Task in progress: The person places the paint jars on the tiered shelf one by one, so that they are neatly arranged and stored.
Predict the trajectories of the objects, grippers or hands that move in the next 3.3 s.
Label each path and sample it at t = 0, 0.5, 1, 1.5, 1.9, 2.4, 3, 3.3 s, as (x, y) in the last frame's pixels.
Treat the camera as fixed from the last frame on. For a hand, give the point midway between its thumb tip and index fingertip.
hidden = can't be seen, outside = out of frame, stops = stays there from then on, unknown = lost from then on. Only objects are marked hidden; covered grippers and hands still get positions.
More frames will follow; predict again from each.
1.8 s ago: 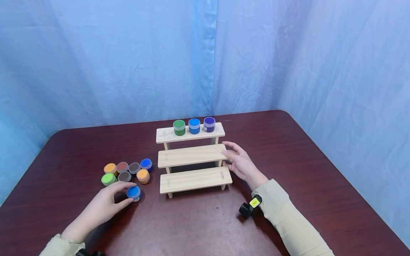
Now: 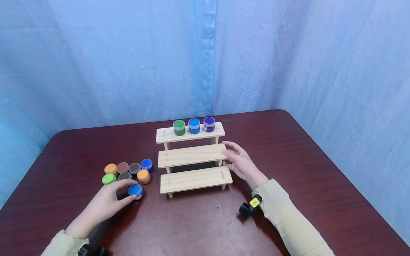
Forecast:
light blue paint jar: (135, 191) (135, 189) (134, 186) (131, 178) (133, 169) (136, 160) (147, 146) hidden
left hand: (143, 189) (141, 186) (140, 183) (136, 175) (138, 167) (141, 157) (151, 143) unknown

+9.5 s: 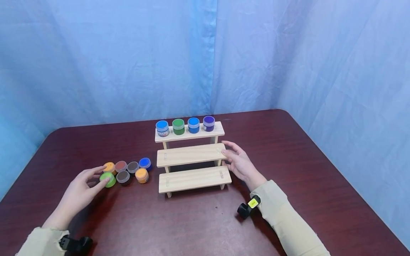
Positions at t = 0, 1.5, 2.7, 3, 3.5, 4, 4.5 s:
lime green paint jar: (108, 179) (108, 180) (107, 181) (107, 182) (104, 179) (100, 176) (95, 173)
left hand: (113, 172) (114, 179) (113, 180) (113, 180) (110, 177) (106, 173) (100, 171)

